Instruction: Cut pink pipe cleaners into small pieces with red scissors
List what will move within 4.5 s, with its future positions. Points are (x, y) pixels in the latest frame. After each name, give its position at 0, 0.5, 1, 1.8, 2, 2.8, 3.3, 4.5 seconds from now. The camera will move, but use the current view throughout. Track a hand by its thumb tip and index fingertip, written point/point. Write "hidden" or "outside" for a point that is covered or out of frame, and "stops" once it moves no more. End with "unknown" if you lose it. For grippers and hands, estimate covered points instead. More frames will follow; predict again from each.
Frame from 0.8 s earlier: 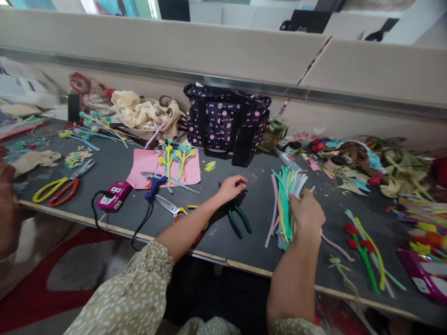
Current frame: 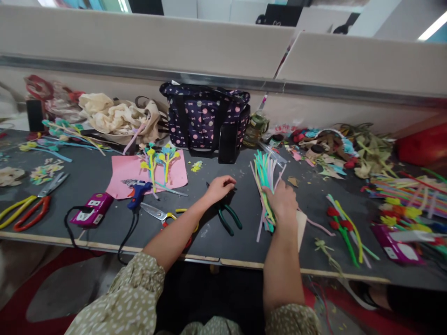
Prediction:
bundle of pastel multicolored pipe cleaners: (267, 189) (273, 180) (272, 179) (265, 175) (249, 175) (247, 171) stops
pink pipe cleaners: (313, 222) (313, 222) (313, 222) (313, 222) (313, 222) (285, 206) (264, 195) (239, 166)
left hand: (233, 186)/(237, 185) (233, 186)/(237, 185) (233, 186)/(236, 185) (236, 190)/(239, 188) (240, 194)/(242, 191) (242, 199)/(250, 193) (239, 180)/(241, 182) (209, 162)/(212, 163)
right hand: (263, 187)/(279, 183) (269, 189)/(276, 175) (270, 188)/(276, 180) (258, 180)/(267, 172) (255, 174)/(257, 169) (268, 183)/(265, 185) (242, 183)/(238, 181) (252, 185)/(252, 181)

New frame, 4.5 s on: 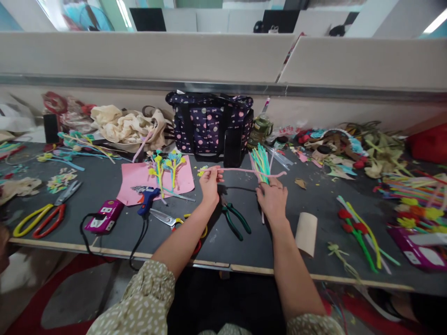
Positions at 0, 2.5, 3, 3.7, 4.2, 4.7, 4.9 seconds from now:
pink pipe cleaners: (246, 170) (219, 193) (227, 200) (223, 198) (239, 196) (244, 193) (243, 193)
left hand: (216, 167)/(219, 168) (220, 169)/(221, 176) (224, 169)/(223, 177) (227, 170)/(227, 178) (230, 172)/(230, 179) stops

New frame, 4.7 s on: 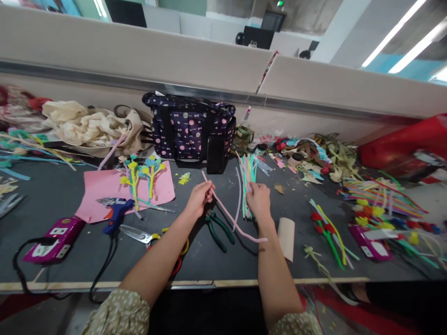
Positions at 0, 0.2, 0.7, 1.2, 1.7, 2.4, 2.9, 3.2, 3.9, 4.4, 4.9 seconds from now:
pink pipe cleaners: (227, 213) (227, 213) (227, 212) (228, 208) (240, 186) (248, 172) (249, 173) (252, 174) (246, 169) (237, 155) (217, 149)
left hand: (214, 181)/(214, 188) (213, 181)/(213, 189) (213, 181)/(214, 188) (211, 179)/(212, 185) (231, 163)/(236, 167) (243, 154)/(244, 153) (238, 162)/(240, 162) (250, 173)/(250, 175) (251, 166)/(254, 171) (241, 144)/(243, 152) (219, 137)/(223, 143)
right hand: (252, 192)/(250, 183) (249, 187)/(250, 185) (253, 188)/(252, 190) (253, 189)/(251, 190) (254, 187)/(252, 188) (248, 189)/(249, 186) (250, 188)/(249, 193) (252, 188)/(250, 192) (248, 193)/(248, 191) (249, 195)/(249, 193) (253, 193)/(251, 194)

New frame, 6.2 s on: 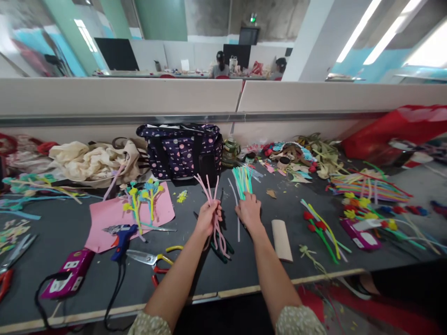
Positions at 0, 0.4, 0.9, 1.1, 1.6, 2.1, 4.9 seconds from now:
pink pipe cleaners: (213, 213) (213, 213) (214, 215) (214, 215) (215, 216) (216, 216) (243, 216)
left hand: (220, 201)/(219, 202) (219, 201)/(218, 202) (220, 202)/(219, 204) (220, 202)/(219, 204) (221, 203)/(220, 204) (222, 204)/(221, 204) (247, 225)/(252, 227)
right hand: (238, 206)/(239, 207) (249, 196)/(247, 199) (258, 195)/(256, 197) (255, 196)/(256, 197) (245, 198)/(248, 197) (242, 202)/(240, 194) (250, 161)/(249, 162)

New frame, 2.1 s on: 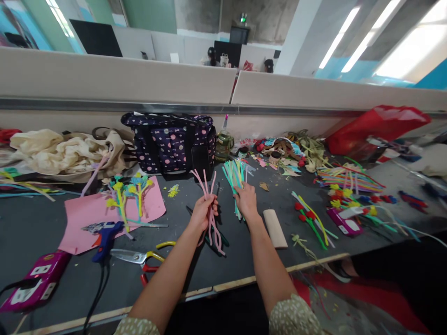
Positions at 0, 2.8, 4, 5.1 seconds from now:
bundle of pastel multicolored pipe cleaners: (237, 186) (239, 190) (239, 190) (246, 184)
pink pipe cleaners: (210, 209) (238, 209) (220, 217) (217, 215)
left hand: (216, 196)/(216, 197) (242, 216)/(247, 218) (224, 198)/(232, 201) (222, 199)/(226, 199)
right hand: (236, 195)/(234, 188) (244, 154)/(242, 155) (232, 190)/(232, 186) (249, 195)/(247, 183)

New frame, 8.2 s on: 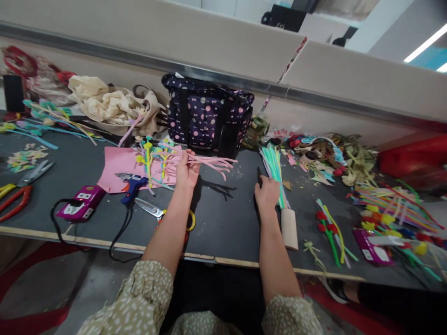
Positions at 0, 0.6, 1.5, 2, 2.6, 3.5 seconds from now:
green-handled pliers: (261, 185) (256, 186) (246, 191) (244, 186) (245, 183) (246, 193)
right hand: (258, 183)/(259, 177) (253, 187)/(256, 181) (242, 191)/(244, 190) (243, 190)/(244, 185) (241, 189)/(242, 184) (243, 194)/(243, 189)

